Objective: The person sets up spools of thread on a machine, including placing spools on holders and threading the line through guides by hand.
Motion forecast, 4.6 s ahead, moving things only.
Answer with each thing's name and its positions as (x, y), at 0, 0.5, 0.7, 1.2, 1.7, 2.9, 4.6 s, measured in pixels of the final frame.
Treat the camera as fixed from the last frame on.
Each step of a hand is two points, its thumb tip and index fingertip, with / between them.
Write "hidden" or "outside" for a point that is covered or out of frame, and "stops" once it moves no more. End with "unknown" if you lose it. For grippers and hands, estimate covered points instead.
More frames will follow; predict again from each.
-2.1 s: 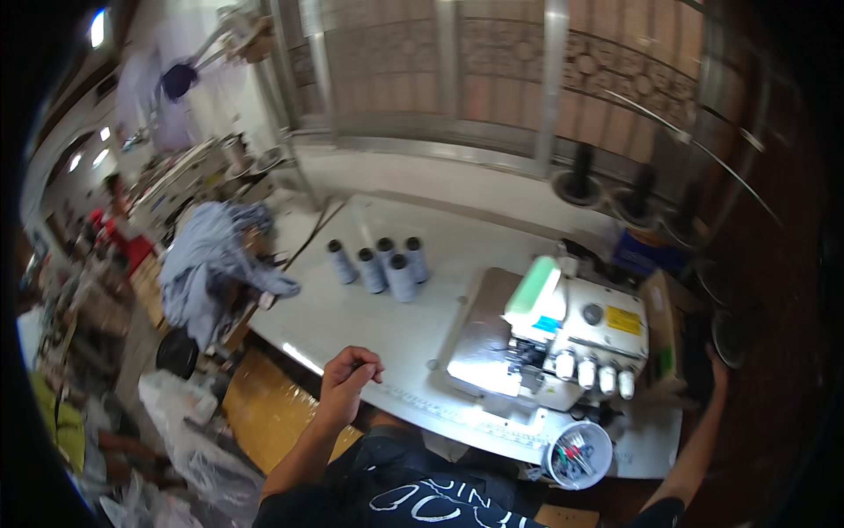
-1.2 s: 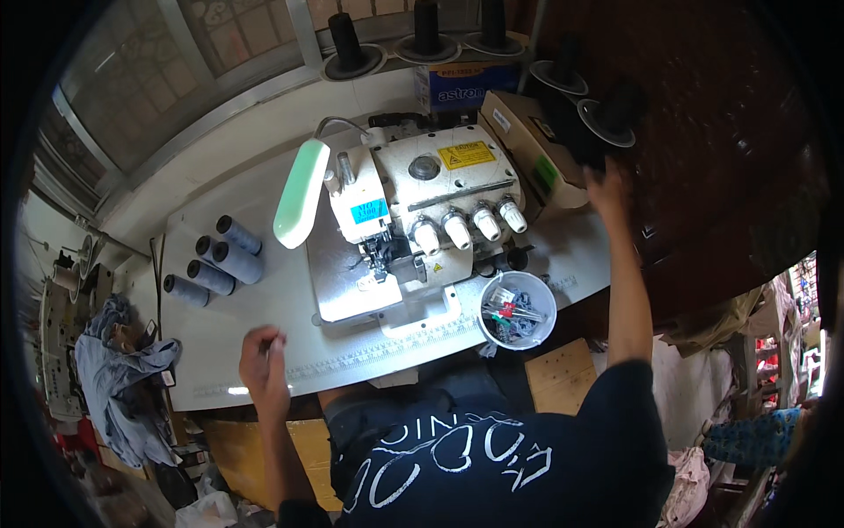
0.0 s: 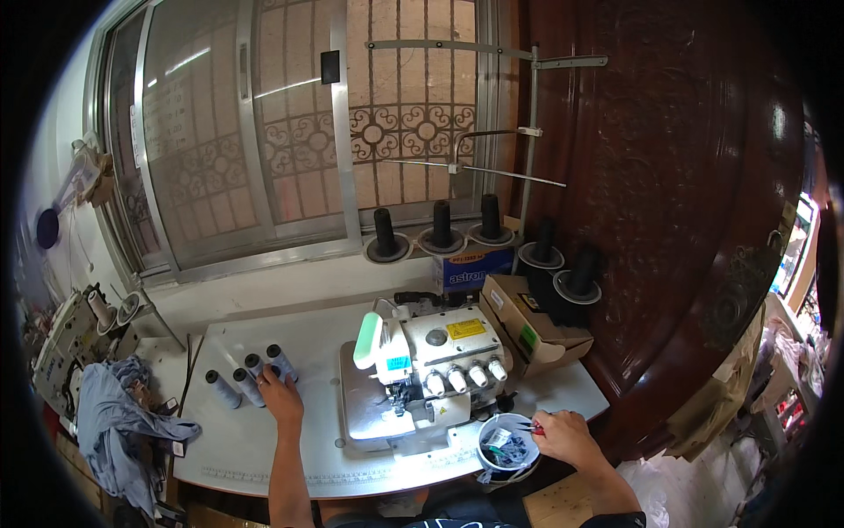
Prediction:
light blue thread cone: (276, 381) (357, 426) (379, 425) (396, 435) (409, 427) (405, 433) (388, 450)
red-handled thread snips: (531, 428) (382, 450) (398, 438) (415, 450) hidden (443, 432) (442, 461)
left hand: (288, 378)/(269, 366) (354, 404)/(334, 401) (350, 404)/(345, 409) (394, 449)/(375, 404) (401, 464)/(403, 459) (350, 442)/(349, 445) (392, 485)/(381, 445)
right hand: (536, 432)/(540, 425) (370, 466)/(381, 416) (382, 450)/(388, 423) (406, 457)/(416, 423) (446, 421)/(416, 431) (436, 434)/(432, 434) (410, 482)/(410, 449)

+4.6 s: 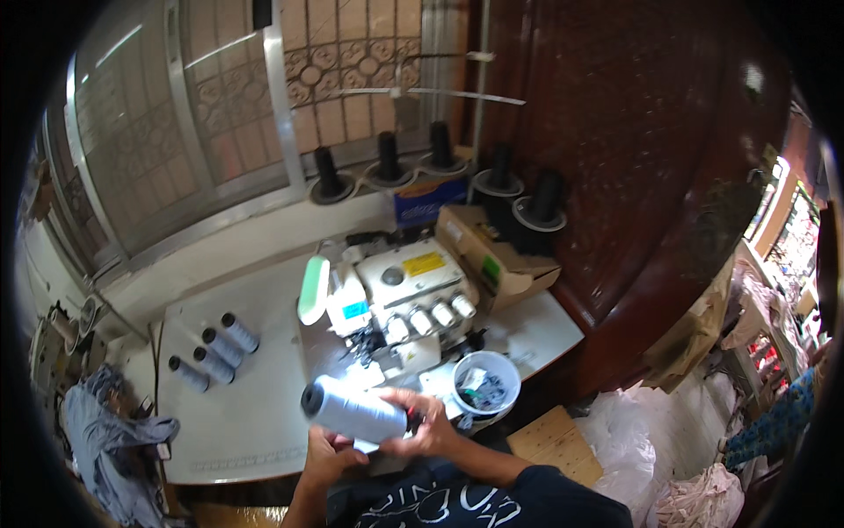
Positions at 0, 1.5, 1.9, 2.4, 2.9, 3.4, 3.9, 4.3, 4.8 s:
light blue thread cone: (355, 411) (581, 187) (564, 192) (579, 189) (580, 168) (575, 158) (564, 182) (570, 192) (566, 192)
black thread cone: (546, 197) (546, 197) (546, 197) (546, 197) (565, 171) (552, 309) (543, 311) stops
red-handled thread snips: (411, 417) (572, 232) (545, 205) (529, 194) hidden hidden hidden (562, 207) hidden
left hand: (366, 447)/(347, 405) (546, 205)/(535, 189) (527, 214)/(513, 187) (540, 213)/(523, 186) (561, 199)/(542, 170) (570, 176)/(546, 160) (530, 202)/(520, 195) (516, 191)/(510, 192) (539, 178)/(547, 167)
right hand: (384, 442)/(377, 406) (573, 247)/(568, 243) (547, 210)/(555, 206) (533, 200)/(543, 199) (559, 167)/(575, 160) (545, 306)/(563, 290) (551, 300)/(561, 288) (557, 207)/(562, 205) (535, 228)/(532, 223)

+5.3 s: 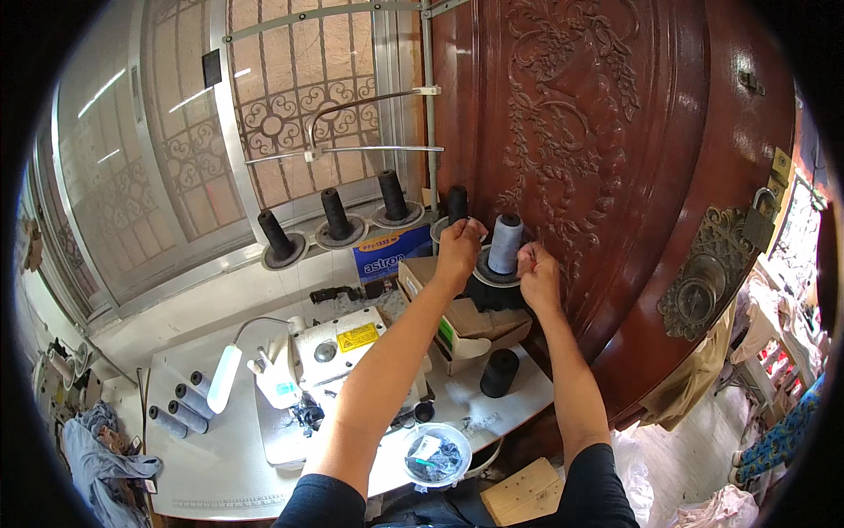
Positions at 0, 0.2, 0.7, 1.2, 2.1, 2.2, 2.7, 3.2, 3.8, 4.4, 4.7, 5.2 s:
red-handled thread snips: hidden hidden hidden hidden hidden hidden (529, 190) (533, 192) (537, 196) (519, 221) (512, 230) (521, 220)
left hand: (475, 220)/(483, 225) (475, 220)/(484, 234) (490, 237)/(499, 255) (490, 207)/(487, 223) (496, 189)/(493, 190) (495, 191)/(496, 196) (489, 214)/(497, 203) (503, 207)/(506, 201) (502, 205)/(508, 205) (497, 214)/(499, 213) (487, 216)/(491, 208) (472, 269)/(468, 256)
right hand: (522, 254)/(522, 258) (532, 245)/(530, 253) (491, 307)/(483, 298) (500, 203)/(497, 209) (508, 197)/(509, 204) (510, 199)/(515, 205) (513, 204)/(516, 212) (517, 203)/(519, 207) (522, 202)/(518, 211) (518, 221)/(520, 215) (519, 230)/(516, 220) (526, 222)/(524, 213)

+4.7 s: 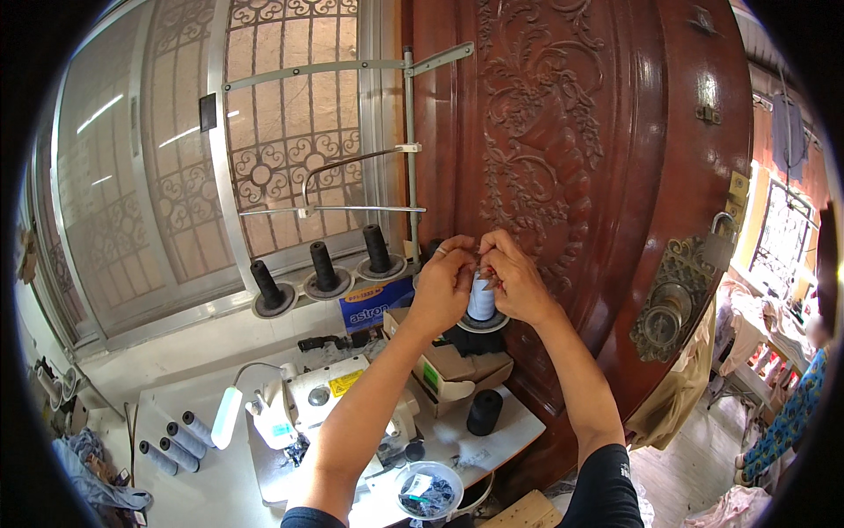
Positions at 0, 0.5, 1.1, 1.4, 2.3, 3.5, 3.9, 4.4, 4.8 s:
black thread cone: (484, 412) (484, 412) (484, 412) (484, 412) (484, 412) (484, 412) (484, 412) (484, 412) (450, 435)
red-handled thread snips: (489, 280) (497, 270) (498, 269) (498, 287) (496, 338) (456, 315) (452, 316) hidden hidden
left hand: (465, 268)/(469, 260) (454, 317)/(450, 305) (457, 294)/(449, 266) (459, 312)/(467, 306) (452, 316)/(460, 323) (449, 329)/(456, 326) (450, 333)/(458, 325) (437, 340)/(445, 339) (496, 427)/(492, 412)
right hand: (495, 279)/(492, 270) (502, 272)/(499, 263) (507, 263)/(502, 255) (496, 270)/(492, 260) (475, 331)/(474, 333) (469, 323)/(475, 316) (469, 325)/(470, 313) (489, 360)/(507, 336) (494, 408)/(509, 380)

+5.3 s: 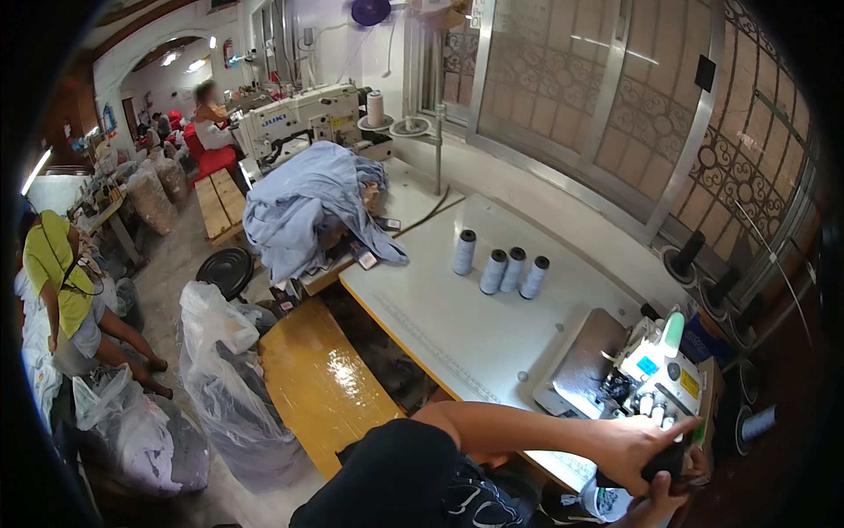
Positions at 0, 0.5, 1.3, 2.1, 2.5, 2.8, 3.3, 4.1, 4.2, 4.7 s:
light blue thread cone: (513, 269) (513, 269) (513, 269) (525, 239) (574, 370) (602, 394) (588, 393) (586, 406) (584, 389) (550, 369)
black thread cone: (667, 463) (413, 194) (396, 195) stops
red-handled thread snips: hidden (509, 431) (500, 436) (543, 444) (598, 423) (621, 430) (611, 422) (619, 439) (618, 431) (616, 315)
left hand: (639, 485)/(684, 430) (426, 205)/(407, 181) (434, 204)/(417, 188) (522, 243)/(524, 223) (570, 361)/(592, 342) (593, 386)/(601, 343) (587, 397)/(584, 392) (570, 428)/(593, 397) (579, 406)/(593, 379) (555, 382)/(562, 357)
right hand: (660, 473)/(687, 453) (502, 434)/(514, 429) (504, 436)/(514, 429) (535, 441)/(536, 435) (580, 409)/(596, 399) (598, 423)/(600, 412) (593, 412)/(593, 406) (587, 434)/(599, 420) (587, 426)/(615, 407) (637, 315)/(643, 309)

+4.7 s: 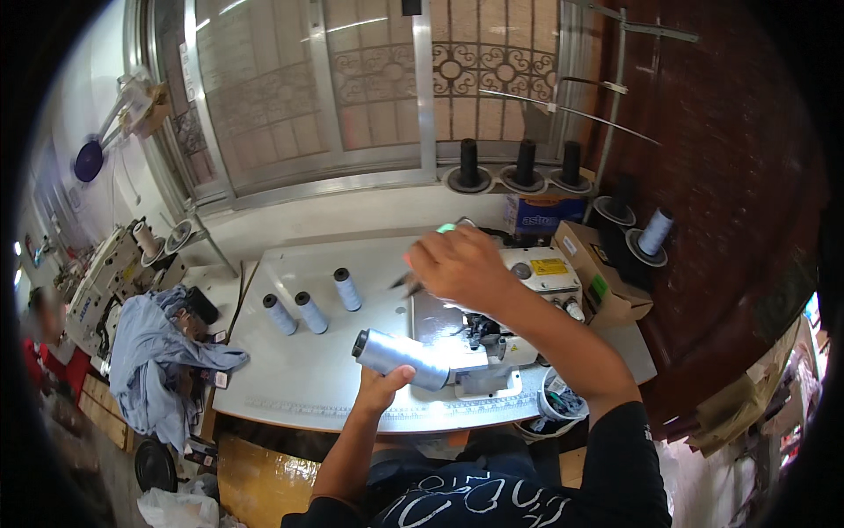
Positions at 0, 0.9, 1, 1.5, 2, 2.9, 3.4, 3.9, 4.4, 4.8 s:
light blue thread cone: (401, 360) (609, 232) (598, 211) (613, 174) (571, 194) (573, 235) (612, 166) (586, 178) (583, 174) (581, 170)
red-handled thread snips: (406, 282) (678, 322) (678, 326) (661, 332) (606, 198) (601, 231) (597, 251) hidden hidden hidden
left hand: (410, 371)/(403, 343) (624, 235)/(608, 232) (612, 219)/(593, 212) (620, 178)/(618, 172) (579, 191)/(576, 189) (582, 231)/(580, 234) (622, 166)/(618, 158) (594, 177)/(592, 173) (592, 175)/(588, 171) (595, 166)/(583, 162)
right hand: (428, 267)/(428, 258) (667, 313)/(665, 318) (665, 318)/(662, 323) (651, 328)/(648, 325) (610, 201)/(600, 208) (592, 236)/(588, 246) (599, 246)/(595, 258) (601, 219)/(599, 228) (595, 189)/(602, 186) (607, 180)/(621, 182)

